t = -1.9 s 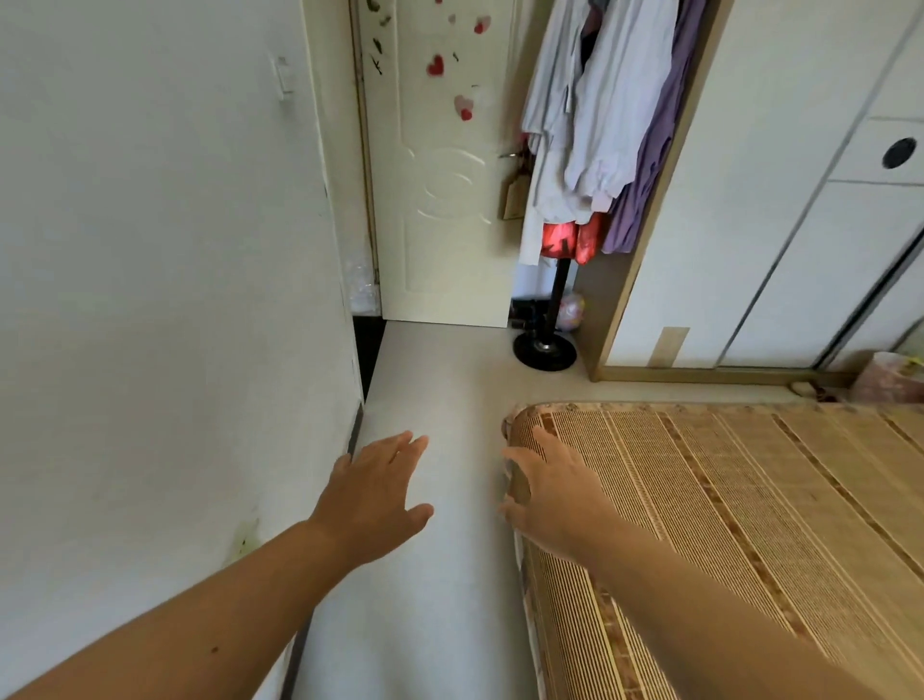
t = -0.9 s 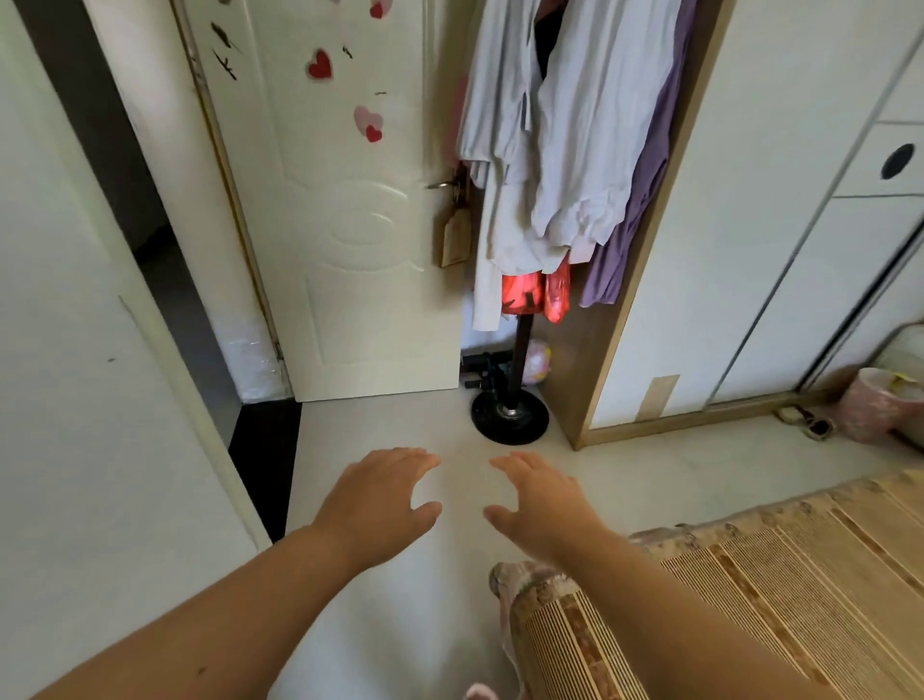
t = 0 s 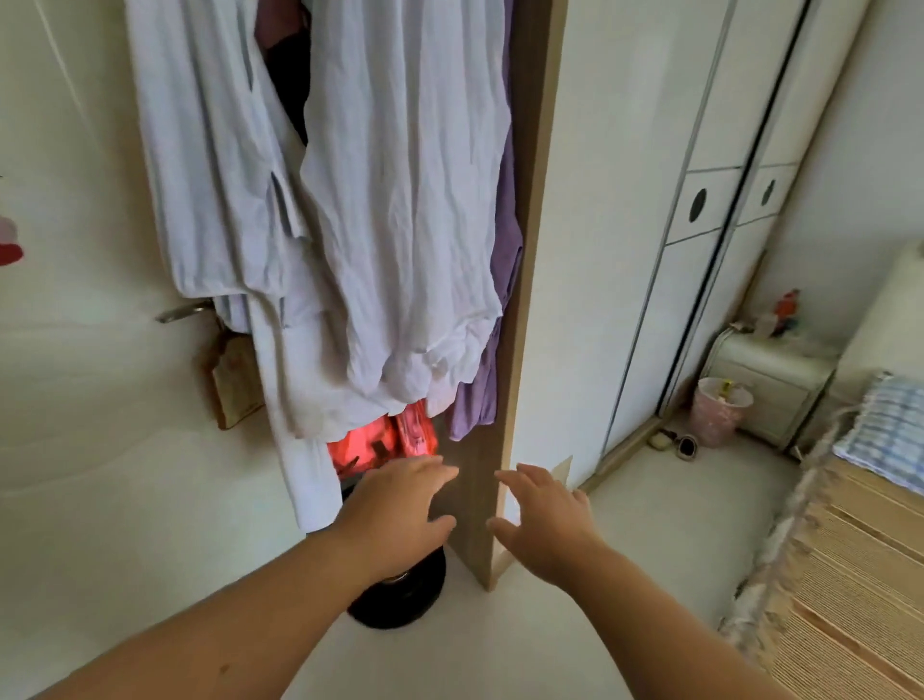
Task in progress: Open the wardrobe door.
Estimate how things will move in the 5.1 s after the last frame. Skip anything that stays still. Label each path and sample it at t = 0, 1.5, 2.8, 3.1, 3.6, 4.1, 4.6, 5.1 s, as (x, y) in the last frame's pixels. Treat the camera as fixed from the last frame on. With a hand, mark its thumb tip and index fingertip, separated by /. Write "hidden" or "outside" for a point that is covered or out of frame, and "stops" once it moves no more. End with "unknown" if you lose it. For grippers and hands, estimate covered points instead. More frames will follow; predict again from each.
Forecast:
white sliding wardrobe door: (635, 188) (635, 188) (658, 31) (683, 39) (743, 29) (769, 30) (777, 36) (781, 43)
left hand: (456, 513)/(460, 464) (620, 132)/(611, 102) (599, 89)/(589, 51) (614, 99)/(614, 72) (648, 120)/(645, 78) (678, 120)/(679, 75) (688, 127)/(693, 81) (693, 129)/(700, 84)
right hand: (485, 511)/(494, 460) (623, 114)/(631, 75) (620, 101)/(616, 62) (638, 100)/(634, 67) (659, 74)/(665, 36) (682, 73)/(693, 39) (694, 78)/(707, 46) (698, 81)/(711, 50)

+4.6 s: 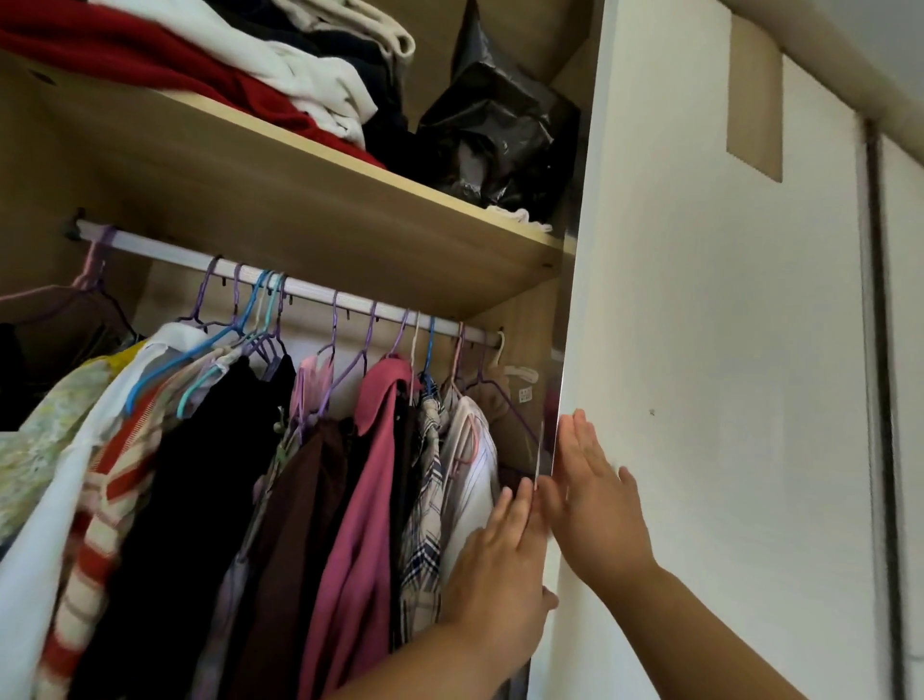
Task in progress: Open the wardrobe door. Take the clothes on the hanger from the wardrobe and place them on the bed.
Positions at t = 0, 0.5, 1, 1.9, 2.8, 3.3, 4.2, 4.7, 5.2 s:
white sliding wardrobe door: (722, 404) (740, 421) (590, 415) stops
left hand: (556, 574)/(541, 469) (580, 582)/(571, 476) (307, 574)/(331, 443) outside outside outside outside/(152, 664) unknown
right hand: (542, 462)/(565, 405) (561, 468)/(584, 412) (328, 503)/(337, 427) outside (40, 316)/(33, 322) (55, 295)/(58, 291) unknown

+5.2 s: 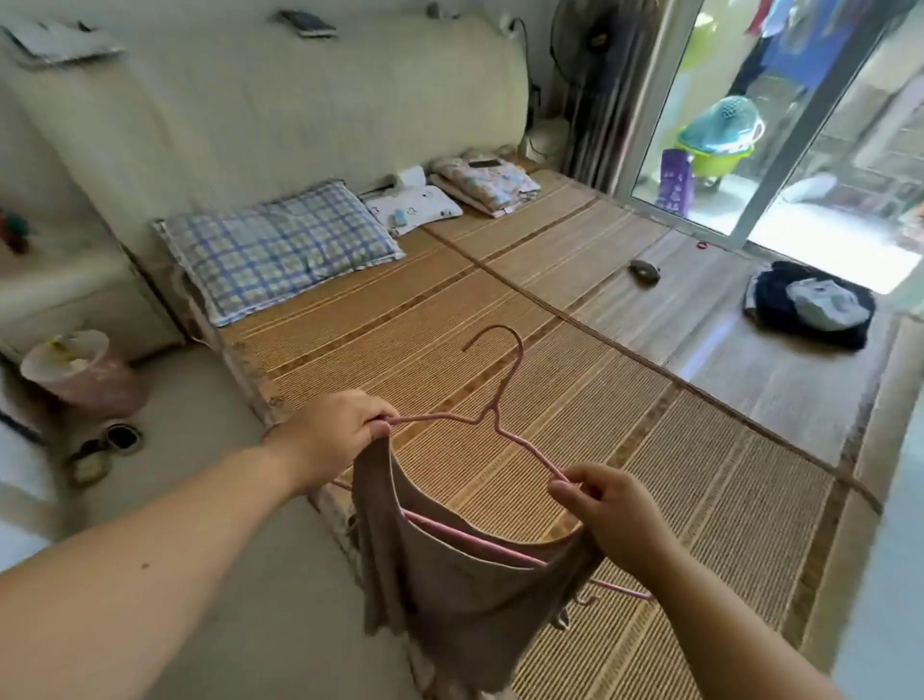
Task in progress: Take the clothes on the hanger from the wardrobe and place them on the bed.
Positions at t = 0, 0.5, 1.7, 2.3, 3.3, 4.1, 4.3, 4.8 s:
brown tank top on pink hanger: (462, 592) (591, 537) hidden hidden hidden hidden hidden hidden
left hand: (393, 415)/(404, 418) (582, 439)/(582, 446) (107, 409)/(47, 306) unknown
right hand: (543, 488)/(546, 495) (679, 497)/(675, 506) (125, 364)/(55, 310) unknown

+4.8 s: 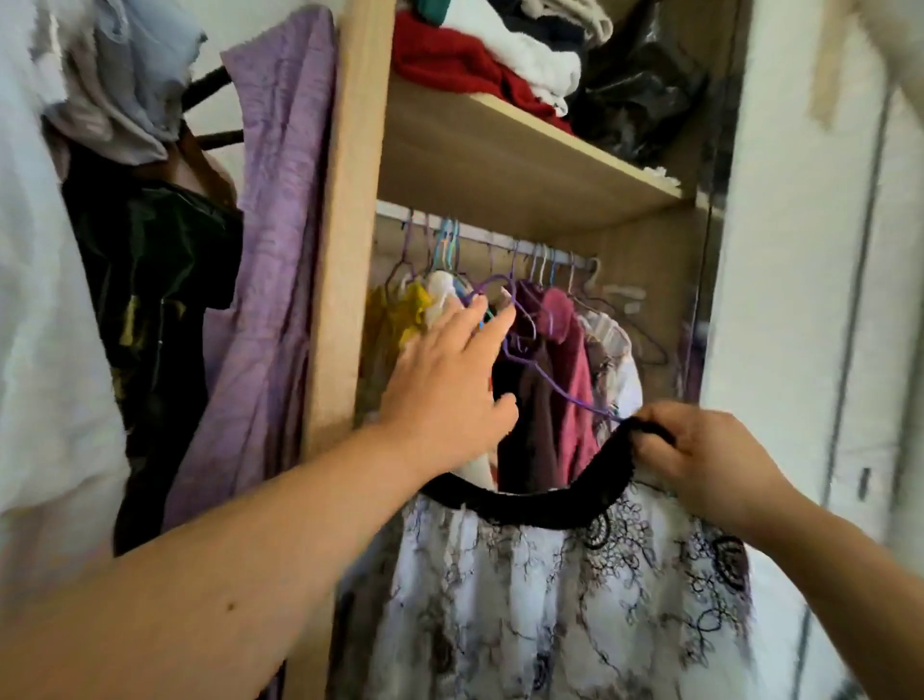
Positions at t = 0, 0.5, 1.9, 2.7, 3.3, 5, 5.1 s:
black-and-white floral blouse on hanger: (556, 599) outside hidden hidden hidden hidden hidden
yellow-collared dress on hanger: (393, 332) (393, 332) (393, 332) (393, 332) (393, 332) (396, 391) (395, 389)
left hand: (510, 390)/(506, 300) (621, 625)/(641, 593) unknown
right hand: (630, 437)/(622, 446) outside unknown

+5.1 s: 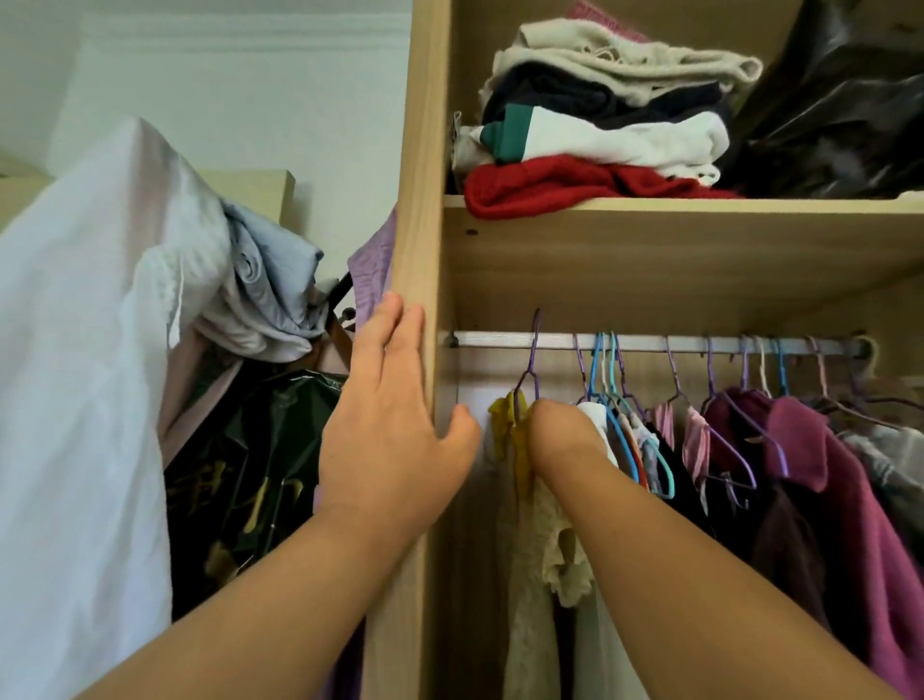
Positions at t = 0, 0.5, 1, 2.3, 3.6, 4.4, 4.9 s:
yellow-collared dress on hanger: (541, 563) (565, 620) outside hidden hidden hidden hidden
left hand: (461, 403)/(410, 299) (477, 437)/(425, 328) outside/(662, 544) unknown
right hand: (545, 428)/(542, 425) (649, 439)/(645, 437) outside unknown

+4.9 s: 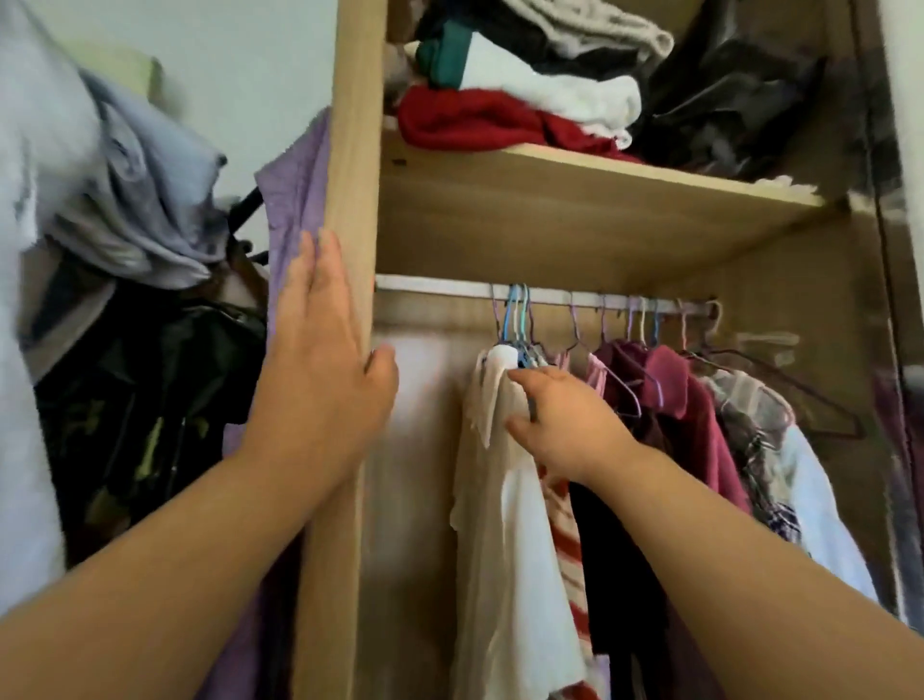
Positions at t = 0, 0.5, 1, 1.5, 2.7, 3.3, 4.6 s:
white collared shirt on hanger: (513, 548) (517, 491) (500, 466) (518, 475) hidden hidden hidden
left hand: (383, 339)/(327, 231) (377, 323)/(325, 212) (379, 322)/(330, 211) (382, 322)/(321, 212) outside unknown
right hand: (505, 412)/(506, 365) (521, 359)/(512, 354) (524, 333)/(520, 333) (546, 314)/(537, 302) unknown

